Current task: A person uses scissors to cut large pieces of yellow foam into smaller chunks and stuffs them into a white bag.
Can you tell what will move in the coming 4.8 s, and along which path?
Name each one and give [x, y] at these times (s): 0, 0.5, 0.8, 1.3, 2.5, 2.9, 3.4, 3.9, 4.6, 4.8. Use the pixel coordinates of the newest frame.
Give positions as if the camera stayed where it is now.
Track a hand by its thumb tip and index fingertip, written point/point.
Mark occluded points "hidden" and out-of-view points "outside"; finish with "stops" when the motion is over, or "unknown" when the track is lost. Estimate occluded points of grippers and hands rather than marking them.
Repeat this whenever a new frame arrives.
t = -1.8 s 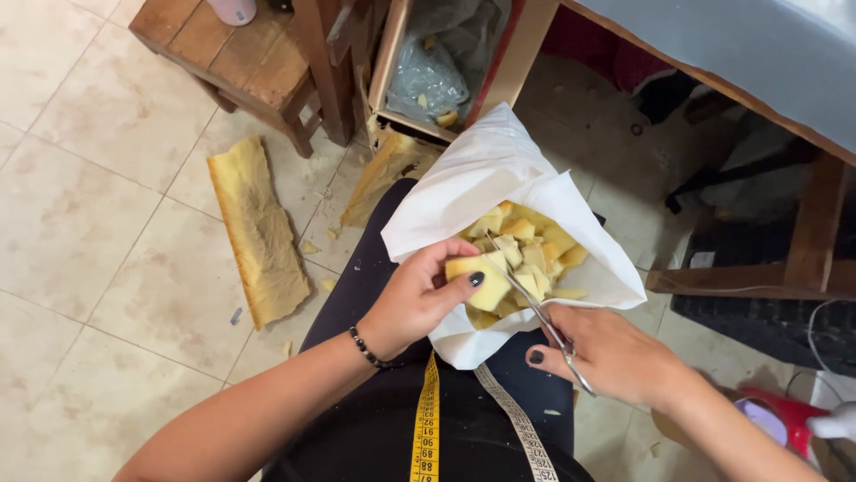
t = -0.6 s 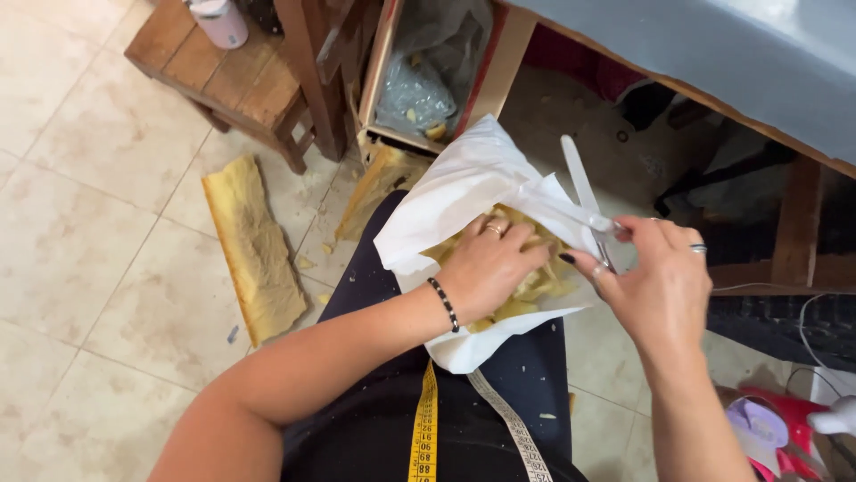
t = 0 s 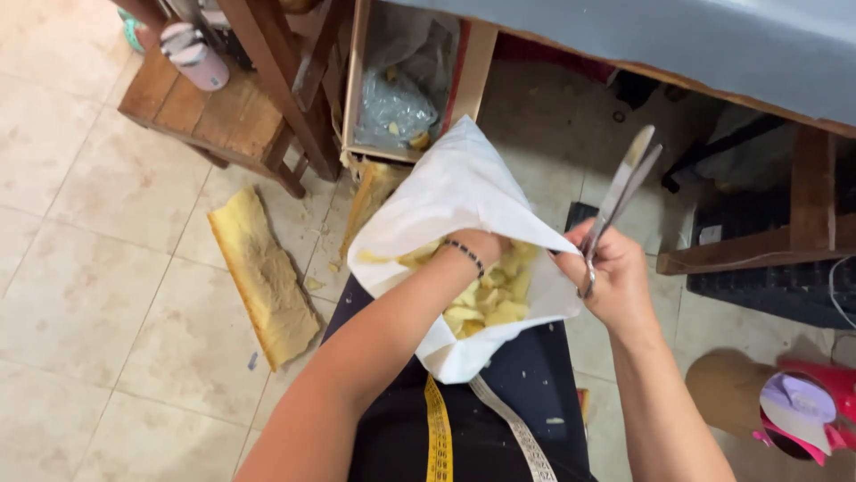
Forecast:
metal scissors: [605, 221] [629, 199] [616, 362] [504, 335] [501, 332] [504, 322] [498, 333] [513, 323] [502, 324] [508, 330]
small yellow foam block: hidden [517, 252] [493, 275] [472, 323] [455, 304] [451, 296] [458, 305] [453, 291] stops
left hand: [534, 238]/[519, 232] [531, 272]/[517, 226] [500, 295]/[505, 258] [477, 334]/[459, 300] [457, 309]/[455, 290] [453, 300]/[448, 282] [464, 316]/[458, 294] [451, 305]/[451, 272] [459, 306]/[455, 278] [451, 316]/[449, 275]
right hand: [555, 252]/[565, 247] [583, 237]/[596, 222] [604, 383]/[576, 354] [494, 390]/[531, 371] [493, 367]/[528, 368] [504, 356]/[511, 373] [486, 376]/[520, 360] [510, 360]/[529, 371] [498, 357]/[501, 370] [504, 376]/[528, 366]

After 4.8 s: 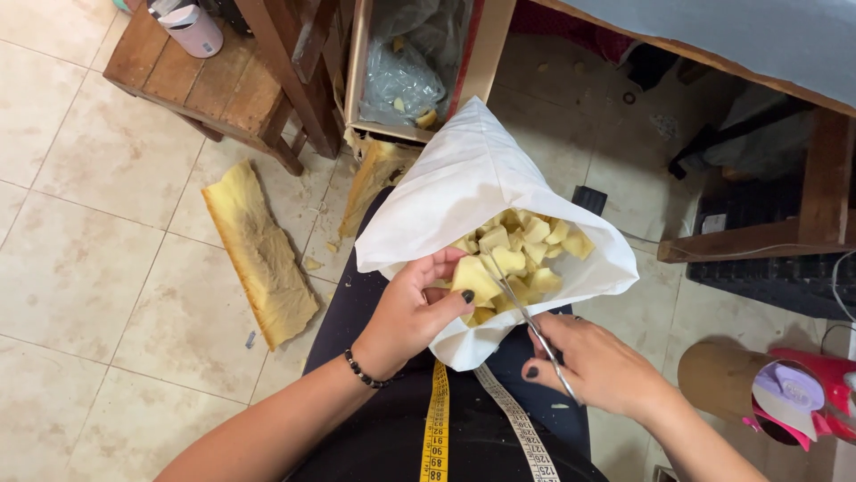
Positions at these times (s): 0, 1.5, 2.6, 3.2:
left hand: [473, 304]/[470, 260] [483, 288]/[474, 282] [484, 296]/[482, 272] [482, 292]/[468, 286]
right hand: [522, 366]/[545, 356] [510, 346]/[548, 357] [516, 345]/[526, 358] [508, 357]/[531, 361]

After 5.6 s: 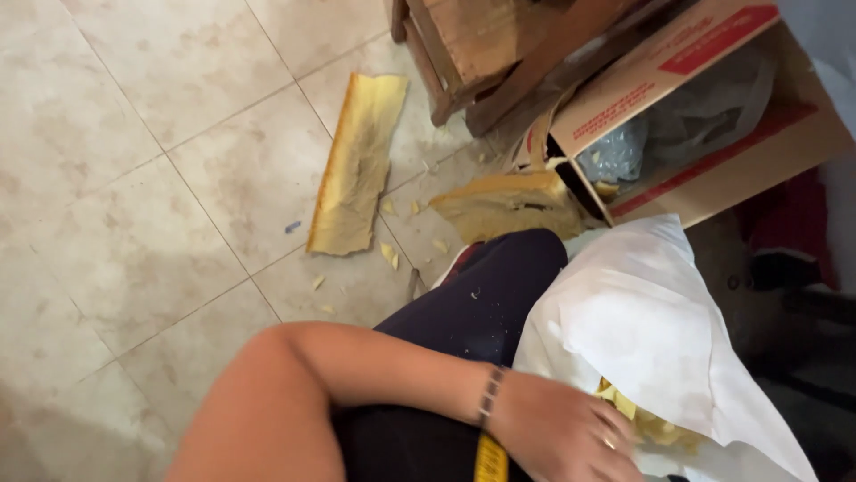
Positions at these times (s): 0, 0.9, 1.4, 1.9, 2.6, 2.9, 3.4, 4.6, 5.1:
metal scissors: hidden hidden [758, 357] [685, 311] [736, 285] [584, 262] [541, 228] [537, 219] [506, 207]
large torn yellow foam sheet: [508, 208] [506, 202] [495, 177] [398, 233] [416, 164] [444, 190] [488, 247] [477, 214] [461, 196]
left hand: outside [505, 205]/[506, 191] [467, 173]/[476, 152] [480, 229]/[521, 198] [422, 107]/[433, 61] [490, 142]/[511, 92] [619, 243]/[668, 163] [497, 196]/[522, 105] [530, 174]/[544, 92]

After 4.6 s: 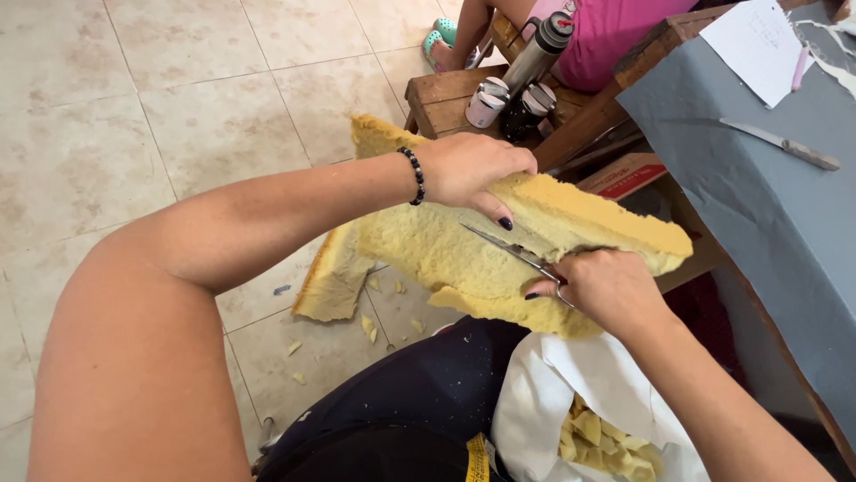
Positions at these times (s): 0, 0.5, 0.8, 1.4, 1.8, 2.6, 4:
metal scissors: [528, 261] [509, 248] [522, 233] [483, 208] [497, 190] [470, 200] [461, 196]
large torn yellow foam sheet: [495, 241] [483, 230] [482, 216] [445, 156] [465, 162] [457, 163] [430, 197]
left hand: [510, 229]/[527, 179] [531, 219]/[540, 174] [527, 163]/[528, 93] [444, 118]/[463, 48] [441, 113]/[436, 29] [432, 148]/[438, 111] [440, 184]/[438, 162]
right hand: [530, 293]/[567, 290] [506, 286]/[550, 273] [510, 261]/[556, 261] [470, 250]/[507, 242] [478, 223]/[512, 244] [453, 236]/[477, 247] [442, 219]/[456, 250]

